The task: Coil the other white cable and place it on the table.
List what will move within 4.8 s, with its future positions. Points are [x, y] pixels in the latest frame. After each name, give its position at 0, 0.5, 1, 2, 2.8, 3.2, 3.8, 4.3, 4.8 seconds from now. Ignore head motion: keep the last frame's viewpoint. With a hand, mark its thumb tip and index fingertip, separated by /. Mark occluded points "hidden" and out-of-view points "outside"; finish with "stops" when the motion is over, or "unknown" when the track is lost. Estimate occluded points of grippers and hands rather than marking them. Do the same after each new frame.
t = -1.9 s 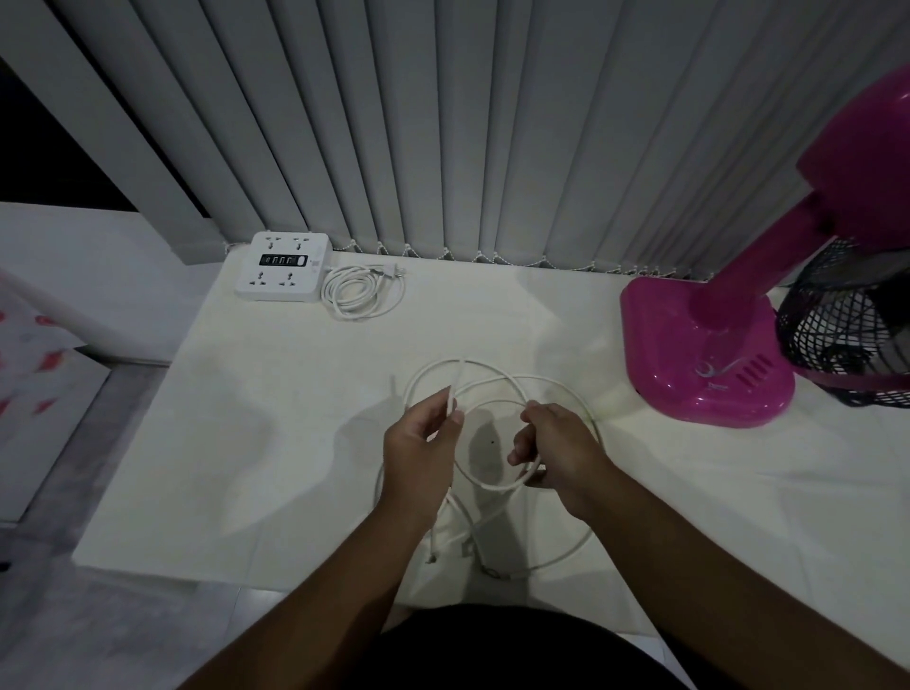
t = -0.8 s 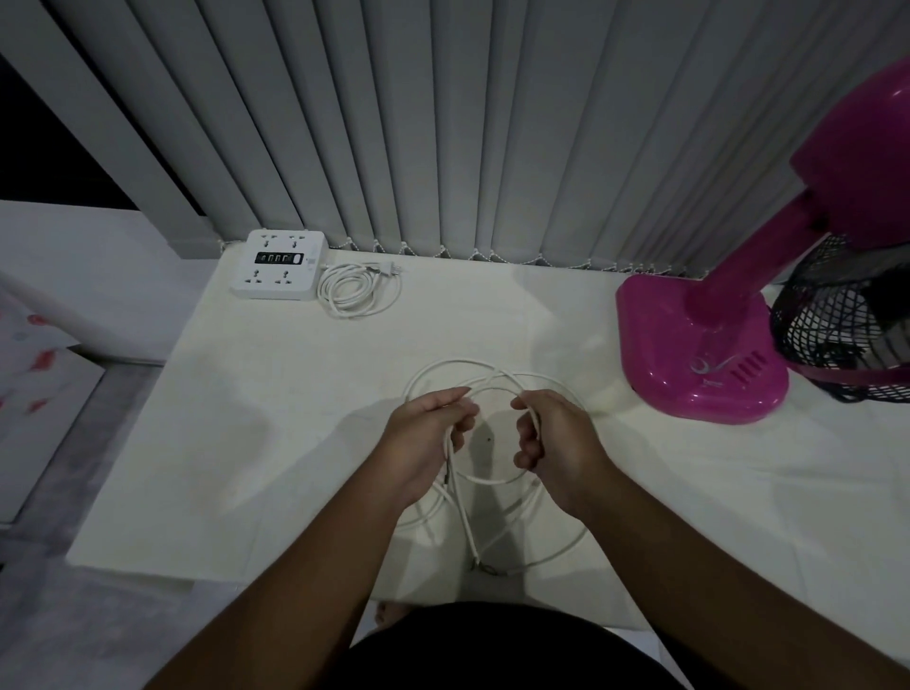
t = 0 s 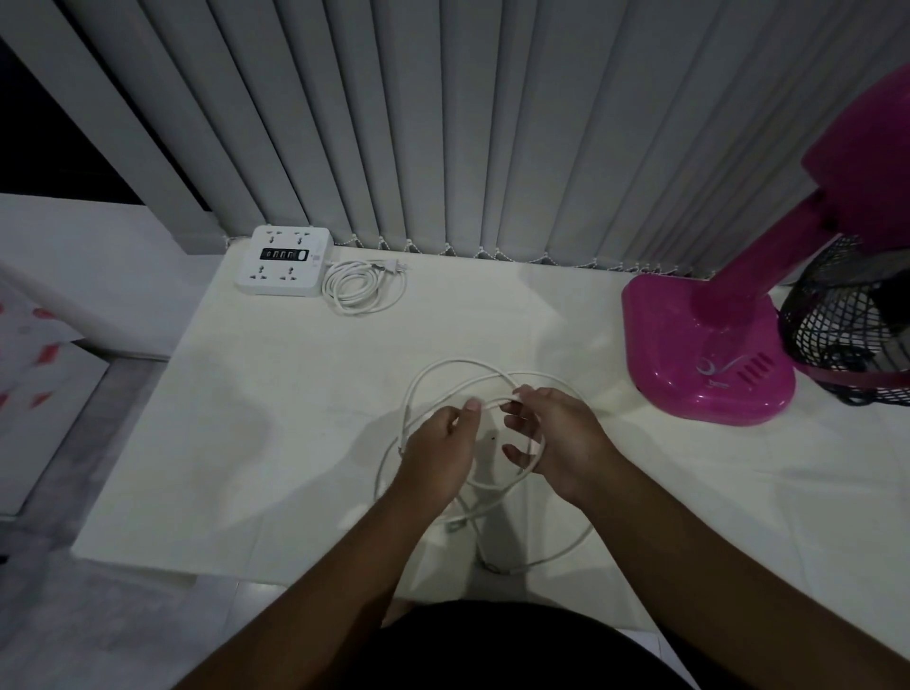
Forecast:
loose white cable: [485, 455] [490, 451] [494, 456] [494, 457] [489, 439] [488, 435] [485, 436] [494, 450] [503, 450]
left hand: [469, 395]/[477, 428] [467, 397]/[481, 423] [473, 394]/[488, 415] [483, 393]/[490, 412] [468, 433]/[468, 434] [465, 412]/[482, 424] [435, 402]/[424, 419] [469, 423]/[456, 433] [490, 409]/[452, 356]
right hand: [518, 391]/[514, 397] [548, 393]/[541, 398] [517, 388]/[508, 389] [516, 398]/[501, 395] [542, 368]/[519, 365] [523, 381]/[506, 381] [523, 436]/[539, 433] [520, 410]/[506, 410] [524, 390]/[508, 413]

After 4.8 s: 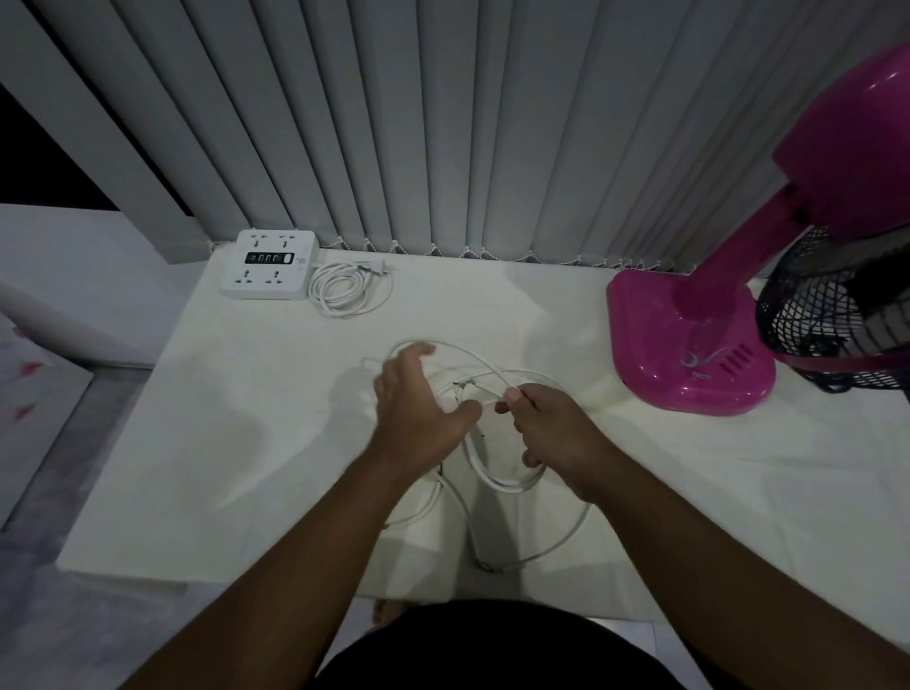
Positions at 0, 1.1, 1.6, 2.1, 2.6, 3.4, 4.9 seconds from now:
loose white cable: [491, 445] [487, 407] [490, 397] [481, 421] [477, 410] [477, 440] [486, 417]
left hand: [477, 406]/[438, 354] [435, 303]/[456, 345] [466, 344]/[483, 358] [467, 360]/[470, 362] [447, 353]/[466, 373] [449, 393]/[459, 397] [470, 411]/[471, 382]
right hand: [510, 386]/[495, 409] [519, 329]/[499, 346] [525, 339]/[507, 345] [496, 340]/[484, 326] [511, 348]/[496, 348] [486, 389]/[484, 375] [502, 419]/[496, 416]

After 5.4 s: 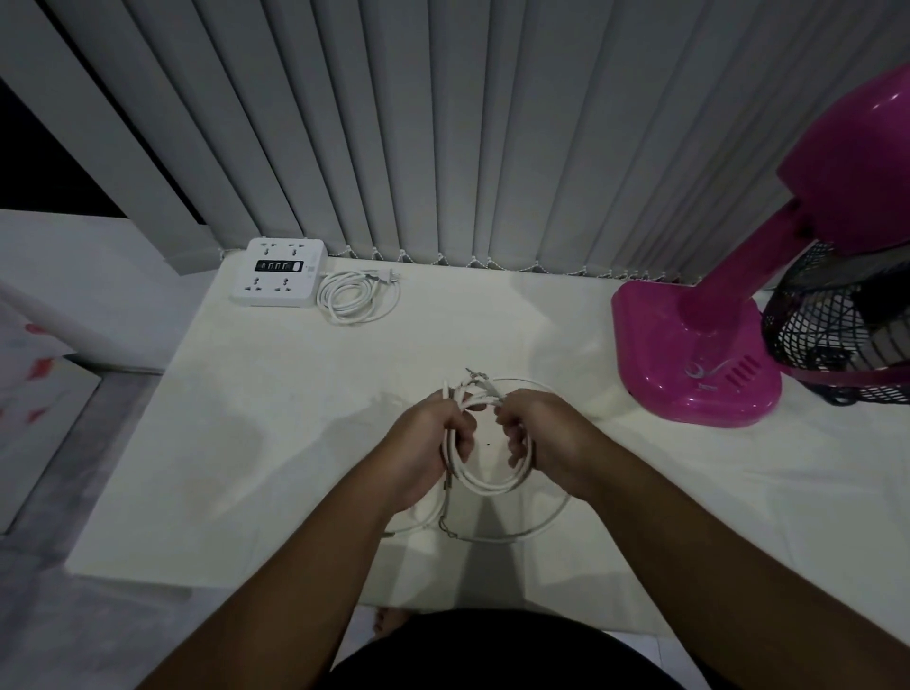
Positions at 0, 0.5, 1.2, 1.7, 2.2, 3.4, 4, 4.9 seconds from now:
loose white cable: [488, 451] [480, 456] [491, 446] [481, 466] [491, 453] [488, 452] [489, 433] [498, 416]
left hand: [462, 429]/[479, 412] [454, 428]/[472, 424] [466, 427]/[480, 418] [445, 437]/[450, 431] [477, 440]/[483, 435] [465, 429]/[478, 427] [463, 409]/[493, 409] [437, 433]/[483, 428]
right hand: [500, 421]/[499, 421] [499, 430]/[501, 402] [513, 412]/[501, 390] [497, 422]/[498, 367] [514, 427]/[502, 428] [505, 441]/[486, 428] [517, 427]/[511, 422] [529, 412]/[531, 407]

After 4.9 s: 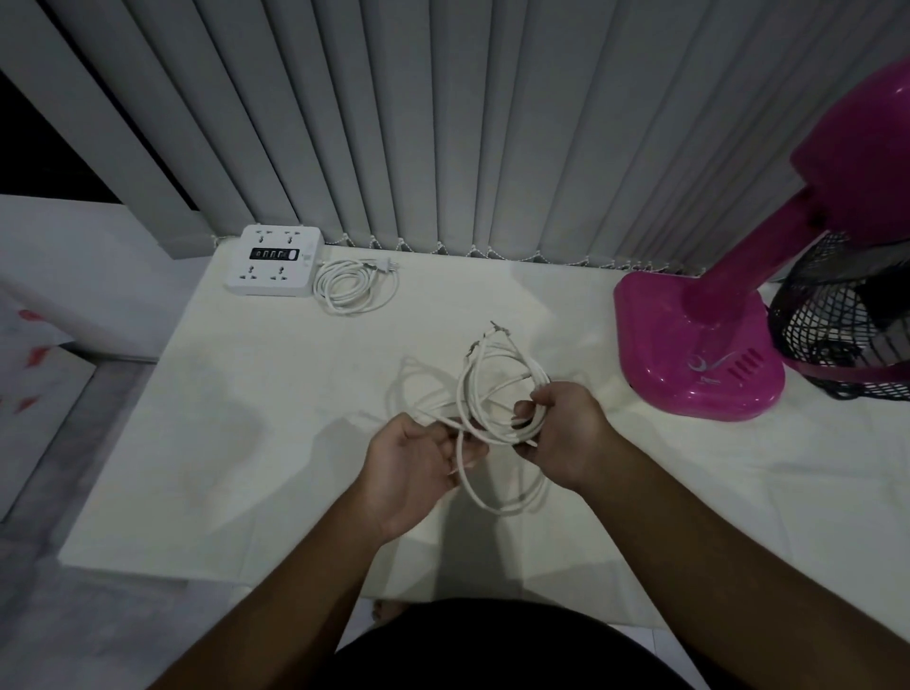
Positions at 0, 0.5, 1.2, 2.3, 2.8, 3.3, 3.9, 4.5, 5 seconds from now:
loose white cable: [498, 410] [472, 413] [492, 430] [522, 391] [498, 425] [503, 419] [493, 444] stops
left hand: [436, 427]/[482, 422] [453, 424]/[457, 406] [472, 431]/[480, 419] [490, 361]/[516, 368] [464, 394]/[479, 393] [467, 399]/[484, 397] [468, 404]/[488, 406] [477, 412]/[495, 412] [475, 421]/[487, 418]
right hand: [529, 405]/[532, 401] [493, 432]/[491, 442] [503, 421]/[496, 408] [541, 359]/[544, 365] [512, 399]/[513, 398] [521, 402]/[523, 403] [519, 415]/[507, 408] [513, 418]/[505, 411] [508, 427]/[493, 410]

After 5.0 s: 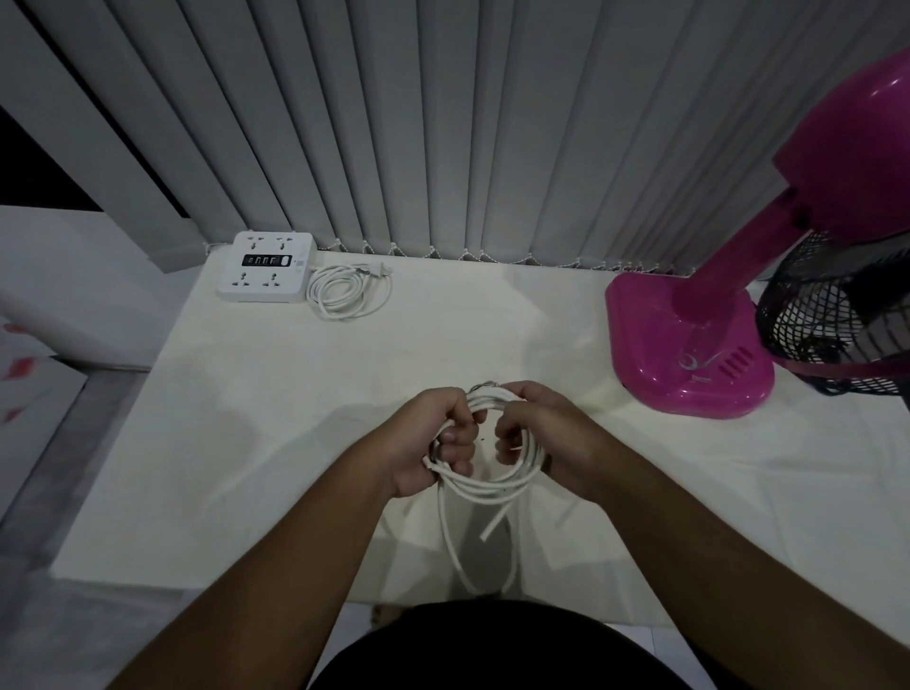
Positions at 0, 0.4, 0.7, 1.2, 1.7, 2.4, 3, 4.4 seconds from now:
loose white cable: [486, 451] [491, 424] [493, 427] [484, 420] [488, 439] [488, 430] [469, 419] [596, 475]
left hand: [469, 423]/[481, 420] [473, 419]/[490, 403] [479, 422]/[490, 404] [468, 415]/[485, 400] [402, 363]/[491, 423] [466, 425]/[474, 434] [451, 419]/[432, 426] [570, 459]/[580, 451]
right hand: [502, 429]/[487, 412] [517, 421]/[514, 417] [518, 423]/[515, 419] [501, 426]/[503, 429] [518, 436]/[517, 429] [505, 436]/[497, 437] [484, 435]/[512, 407] [620, 500]/[623, 471]

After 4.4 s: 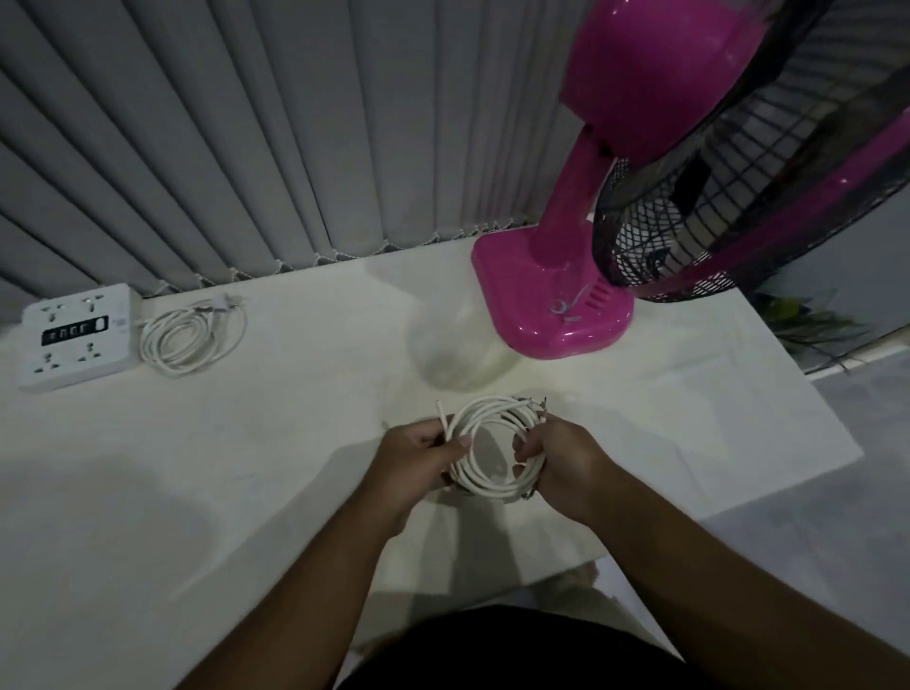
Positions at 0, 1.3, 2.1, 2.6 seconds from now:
loose white cable: [496, 447] [726, 363] [711, 325] [711, 323]
left hand: [468, 441]/[475, 430] [702, 366]/[695, 380] [717, 358]/[691, 330] [718, 350]/[686, 320]
right hand: [524, 462]/[519, 434] [753, 367]/[743, 347] [740, 346]/[727, 309] [732, 344]/[719, 309]

